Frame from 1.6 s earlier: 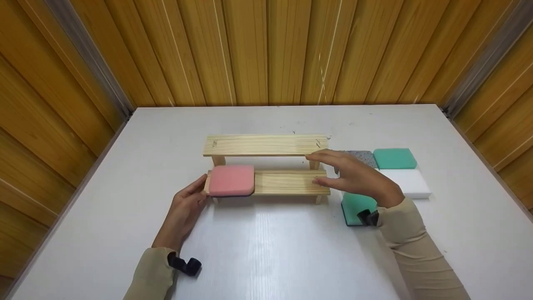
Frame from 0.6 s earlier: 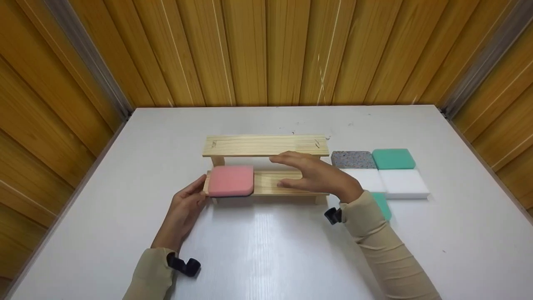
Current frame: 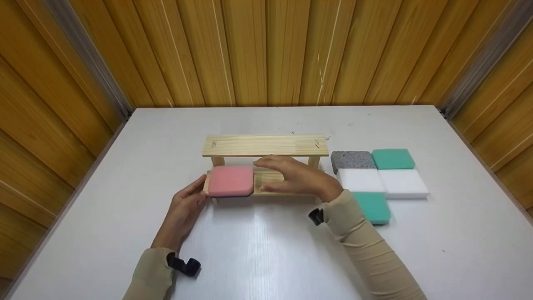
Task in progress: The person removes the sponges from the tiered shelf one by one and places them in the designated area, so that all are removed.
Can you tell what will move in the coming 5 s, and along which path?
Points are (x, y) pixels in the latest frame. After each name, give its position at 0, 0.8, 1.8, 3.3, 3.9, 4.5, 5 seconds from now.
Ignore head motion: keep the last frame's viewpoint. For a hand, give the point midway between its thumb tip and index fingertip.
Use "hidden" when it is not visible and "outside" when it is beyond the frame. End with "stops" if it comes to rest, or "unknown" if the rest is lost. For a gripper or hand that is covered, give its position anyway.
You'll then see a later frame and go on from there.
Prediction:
pink sponge: (232, 181) (230, 180) (232, 182) (247, 189) (259, 189) (273, 186) (283, 186)
right hand: (263, 180) (243, 184) (240, 187) (257, 193) (268, 193) (282, 191) (294, 191)

